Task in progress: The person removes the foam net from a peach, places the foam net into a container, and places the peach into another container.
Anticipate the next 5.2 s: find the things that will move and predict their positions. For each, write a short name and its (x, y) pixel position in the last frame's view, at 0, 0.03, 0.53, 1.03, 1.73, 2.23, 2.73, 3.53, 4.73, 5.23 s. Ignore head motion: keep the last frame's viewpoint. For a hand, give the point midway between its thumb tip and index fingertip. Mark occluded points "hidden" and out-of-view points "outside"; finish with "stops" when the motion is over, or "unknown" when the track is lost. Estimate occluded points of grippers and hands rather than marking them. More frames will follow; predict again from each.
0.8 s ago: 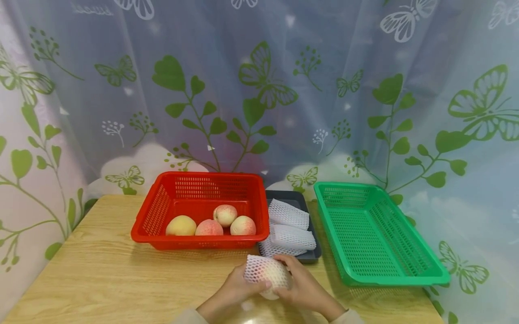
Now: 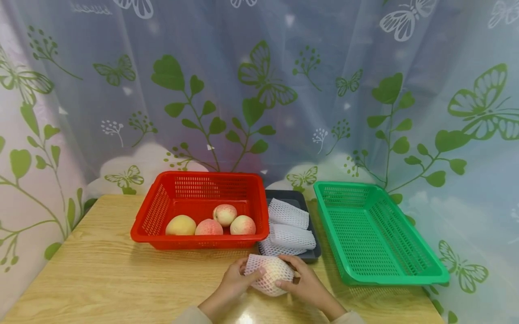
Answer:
left hand: (258, 258) (258, 258) (261, 259) (257, 259) (244, 247) (227, 247) (229, 248) (258, 258) (266, 264) (268, 263)
right hand: (276, 262) (276, 262) (276, 262) (278, 261) (296, 248) (319, 246) (321, 246) (285, 262) (272, 267) (275, 266)

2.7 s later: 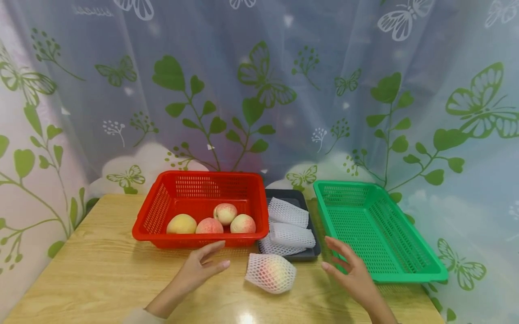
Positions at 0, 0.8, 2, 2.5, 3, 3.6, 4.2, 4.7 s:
pink and yellow peach: (276, 274) (276, 273) (274, 273) (277, 273) (286, 257) (291, 247) (288, 251) (284, 252)
white foam net sleeve: (271, 273) (272, 272) (270, 272) (272, 272) (281, 256) (285, 247) (283, 250) (280, 250)
left hand: (230, 247) (258, 257) (266, 262) (267, 261) (265, 243) (258, 237) (262, 244) (264, 243)
right hand: (320, 245) (285, 260) (272, 265) (275, 264) (284, 248) (290, 240) (287, 244) (285, 244)

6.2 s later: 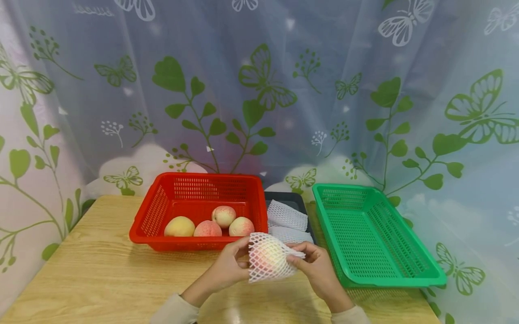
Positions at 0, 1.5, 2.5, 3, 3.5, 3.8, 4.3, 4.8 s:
pink and yellow peach: (268, 257) (211, 220) (191, 202) (194, 208) (195, 212) (195, 212) (194, 212) hidden
white foam net sleeve: (272, 257) (298, 217) (286, 223) (284, 225) (285, 224) (285, 224) (286, 224) hidden
left hand: (263, 250) (212, 214) (193, 195) (198, 201) stops
right hand: (287, 251) (313, 207) (298, 217) (296, 221) unknown

